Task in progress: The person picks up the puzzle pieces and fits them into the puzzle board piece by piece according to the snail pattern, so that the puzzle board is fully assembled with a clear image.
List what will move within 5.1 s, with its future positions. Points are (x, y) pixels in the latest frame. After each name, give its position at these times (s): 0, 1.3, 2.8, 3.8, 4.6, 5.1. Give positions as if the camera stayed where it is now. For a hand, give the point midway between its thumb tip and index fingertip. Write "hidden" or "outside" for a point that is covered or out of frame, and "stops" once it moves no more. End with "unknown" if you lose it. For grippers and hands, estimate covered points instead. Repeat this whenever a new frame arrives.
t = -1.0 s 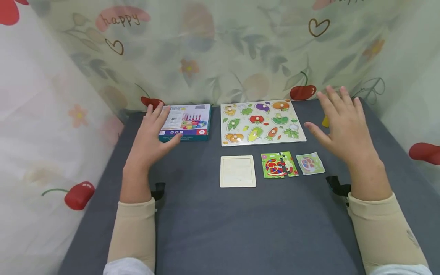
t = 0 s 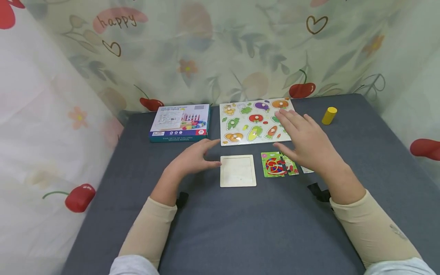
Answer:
green puzzle piece with pink flower: (266, 156) (266, 157) (268, 151) (262, 138) (232, 145) (228, 152)
left hand: (221, 151) (224, 170) stops
right hand: (275, 131) (265, 156) (268, 150) (264, 138) (235, 145) (230, 150)

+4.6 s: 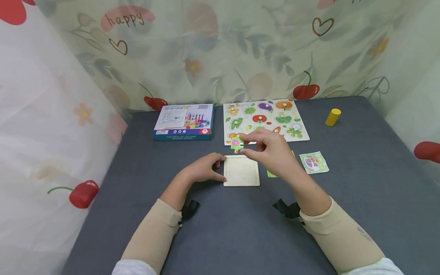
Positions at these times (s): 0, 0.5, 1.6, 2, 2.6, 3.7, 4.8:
green puzzle piece with pink flower: (236, 144) (232, 151) (231, 161) stops
right hand: (240, 144) (234, 149) (232, 160) (232, 161) (232, 161) (230, 155) (258, 131)

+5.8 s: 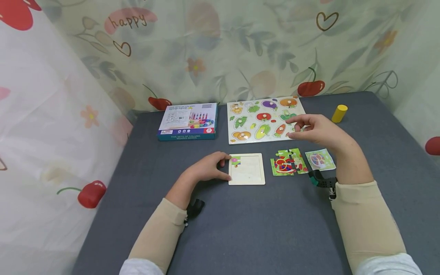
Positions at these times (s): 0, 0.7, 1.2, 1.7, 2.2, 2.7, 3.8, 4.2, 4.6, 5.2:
green edge puzzle piece: (283, 153) (283, 153) (283, 153) (283, 152) (283, 153) (285, 147) (286, 127) (277, 122) (266, 125) (252, 135)
right hand: (285, 130) (285, 146) (283, 152) (283, 153) (284, 152) (287, 146) (286, 124) (279, 121) (267, 125) (251, 137)

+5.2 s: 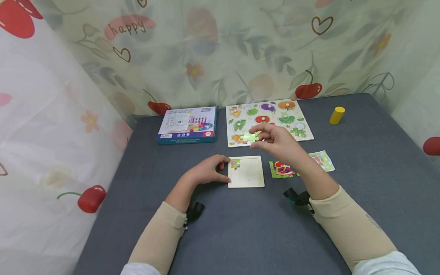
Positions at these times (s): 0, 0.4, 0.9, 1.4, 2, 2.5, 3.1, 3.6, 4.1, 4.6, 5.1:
green edge puzzle piece: (250, 137) (245, 143) (244, 151) (245, 157) (245, 161) stops
right hand: (249, 139) (244, 143) (243, 149) (244, 155) (243, 159) (243, 160) (244, 162) (244, 163) (244, 159) (248, 151) (260, 142)

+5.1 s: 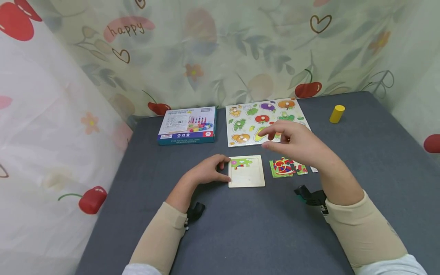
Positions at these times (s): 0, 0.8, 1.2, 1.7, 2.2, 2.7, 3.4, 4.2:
right hand: (260, 142) (284, 131) (293, 130) (299, 132) (301, 137) (297, 145) (291, 153) (291, 152)

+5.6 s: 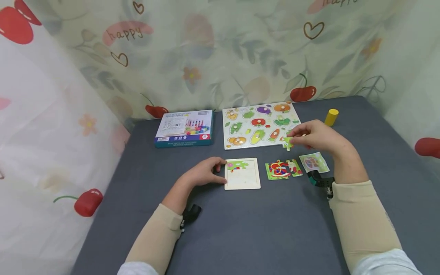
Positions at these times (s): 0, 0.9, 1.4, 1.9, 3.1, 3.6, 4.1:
green corner puzzle piece: (287, 142) (280, 131) (270, 132) (255, 145) (250, 163) stops
right hand: (286, 139) (279, 130) (270, 130) (255, 145) (250, 162) stops

